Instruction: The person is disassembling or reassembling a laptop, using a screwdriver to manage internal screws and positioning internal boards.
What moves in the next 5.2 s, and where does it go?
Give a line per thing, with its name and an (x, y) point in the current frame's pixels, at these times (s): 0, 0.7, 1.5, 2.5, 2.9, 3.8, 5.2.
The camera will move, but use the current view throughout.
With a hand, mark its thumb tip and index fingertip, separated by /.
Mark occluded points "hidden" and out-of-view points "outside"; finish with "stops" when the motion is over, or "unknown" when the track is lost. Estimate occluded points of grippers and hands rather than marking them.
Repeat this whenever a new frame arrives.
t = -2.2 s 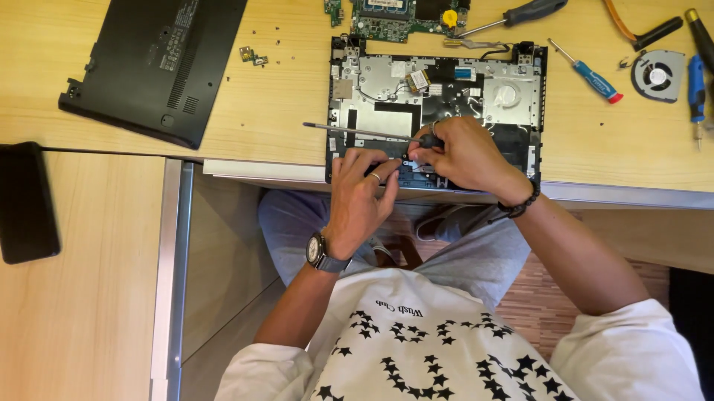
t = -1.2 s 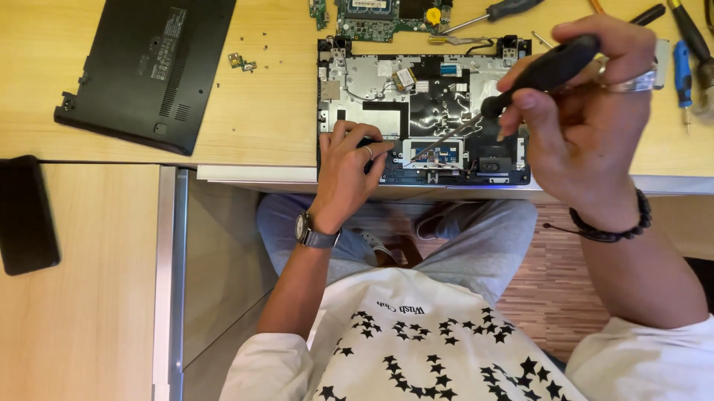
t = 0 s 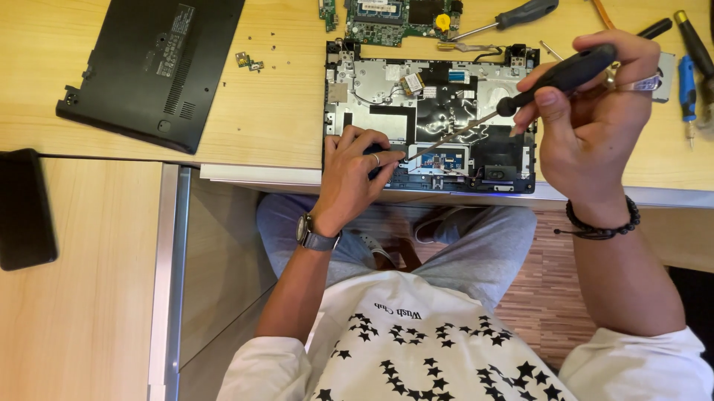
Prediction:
long black-handled screwdriver: (509, 106) (520, 102) (533, 110) (531, 106) (544, 104) (456, 224) (405, 153)
left hand: (395, 161)/(403, 155) (399, 162)/(404, 157) (402, 163)/(409, 158) (405, 166)/(409, 155) (406, 160)/(407, 153) (425, 215)/(417, 230) (392, 180)/(397, 173)
right hand: (542, 81)/(583, 57) (563, 75)/(594, 58) (577, 84)/(601, 75) (576, 80)/(597, 75) (593, 77)/(613, 75) (434, 212)/(418, 207) (416, 157)/(427, 159)

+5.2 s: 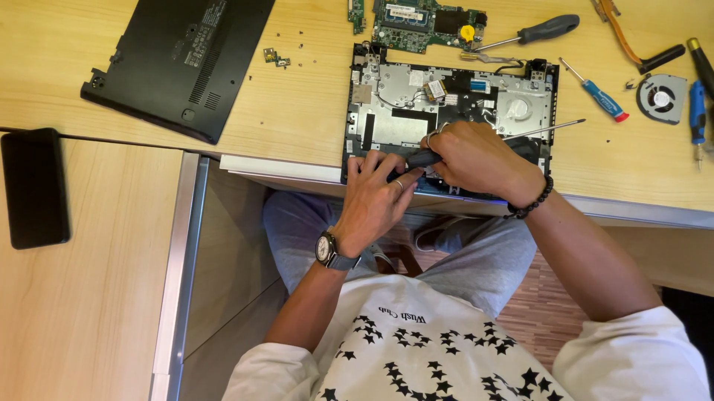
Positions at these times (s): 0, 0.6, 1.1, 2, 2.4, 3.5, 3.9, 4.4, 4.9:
long black-handled screwdriver: (426, 157) (428, 141) (437, 141) (439, 147) (442, 164) (438, 162) (432, 157) (425, 146) (412, 137)
right hand: (437, 162)/(447, 165) (426, 160)/(443, 152) (433, 156)/(443, 153) (438, 164)/(452, 158) (443, 179)/(457, 169) (438, 174)/(441, 167) (437, 168)/(449, 164) (428, 164)/(439, 155) (421, 162)/(420, 154)

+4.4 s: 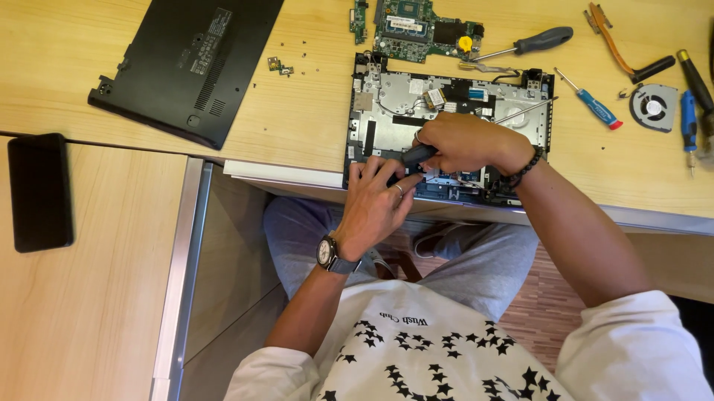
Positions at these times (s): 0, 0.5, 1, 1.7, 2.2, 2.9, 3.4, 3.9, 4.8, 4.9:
long black-handled screwdriver: (425, 151) (412, 143) (436, 128) (562, 133) (548, 125) (459, 116) (460, 125) (478, 102) (468, 119) (469, 117)
left hand: (411, 189)/(418, 183) (412, 189)/(418, 181) (413, 189)/(420, 182) (411, 187)/(419, 176) (411, 185)/(420, 175) (410, 185)/(421, 177) (413, 187)/(420, 176) (411, 187)/(420, 175) (461, 155)/(457, 125) (462, 139)/(463, 132)
right hand: (428, 170)/(439, 161) (421, 167)/(420, 160) (422, 149)/(442, 145) (648, 124)/(626, 106) (632, 110)/(609, 90) (465, 122)/(443, 100) (474, 107)/(486, 72) (501, 71)/(512, 27) (453, 81)/(577, 93) (455, 82)/(566, 90)

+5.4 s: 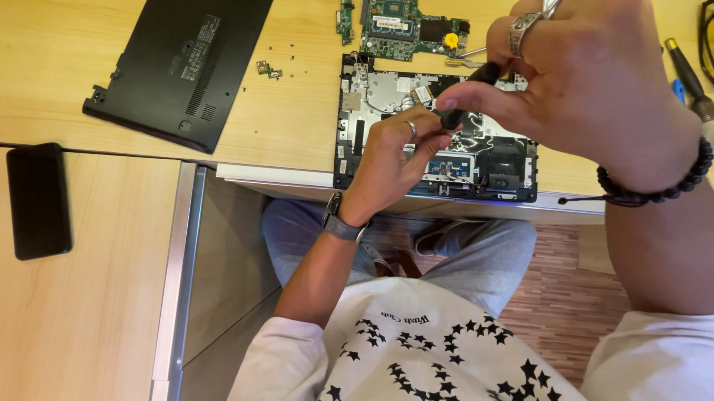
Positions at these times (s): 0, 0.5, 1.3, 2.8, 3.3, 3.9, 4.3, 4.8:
long black-handled screwdriver: (452, 117) (451, 116) (449, 121) outside (626, 152) (600, 136) (552, 143) (546, 130)
tiny black screw: (595, 139) (595, 139) (595, 139) (595, 139) (595, 139) (544, 141) (505, 143) (498, 127)
left hand: (446, 135)/(450, 135) (450, 135)/(449, 132) (443, 143)/(444, 139) (415, 155)/(451, 142) (433, 172)/(465, 163) (404, 141)/(437, 131) (498, 142)/(513, 134) (497, 132)/(504, 125)
right hand: (438, 104)/(535, 81) (446, 104)/(525, 71) (453, 111)/(513, 81) outside (602, 149)/(609, 145) (593, 138)/(602, 137) (518, 140)/(511, 144) (504, 125)/(501, 126)

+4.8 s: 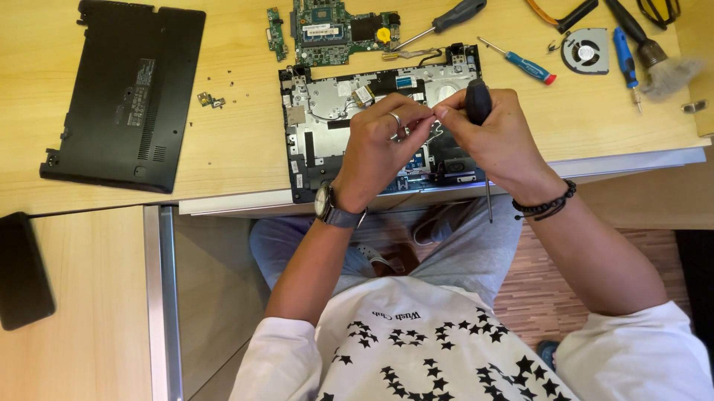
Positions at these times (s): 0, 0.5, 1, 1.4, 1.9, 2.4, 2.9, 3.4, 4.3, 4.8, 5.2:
long black-handled screwdriver: (480, 108) (486, 123) (522, 126) (559, 126) (536, 96) (527, 93) (521, 92) (521, 90) (521, 93) (471, 109) (466, 113)
left hand: (429, 120)/(434, 113) (430, 150)/(427, 151) (428, 160)/(423, 164) (424, 155)/(426, 158) (427, 174)/(426, 167) stops
right hand: (439, 110)/(436, 113) (456, 132)/(445, 126) (489, 132)/(478, 124) (615, 62)/(570, 77) (620, 35)/(565, 48) (601, 24)/(553, 43) (586, 24)/(542, 44) (586, 25)/(543, 45) (585, 29)/(544, 46) (509, 85)/(511, 35) (498, 77)/(488, 52)

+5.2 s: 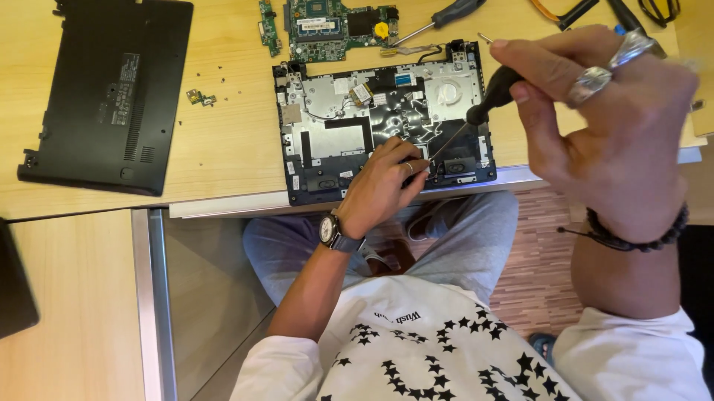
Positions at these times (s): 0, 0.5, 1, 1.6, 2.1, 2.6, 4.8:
left hand: (427, 172)/(426, 166) (483, 134)/(454, 152) (478, 129)/(487, 122) (455, 134)/(491, 134) (454, 142)/(484, 143) (467, 136)/(472, 139) (214, 192)/(206, 180)
right hand: (512, 78)/(503, 52) (470, 90)/(538, 61) (492, 100)/(520, 60) (502, 108)/(519, 48) (500, 121)/(492, 67) (486, 130)/(496, 65) unknown

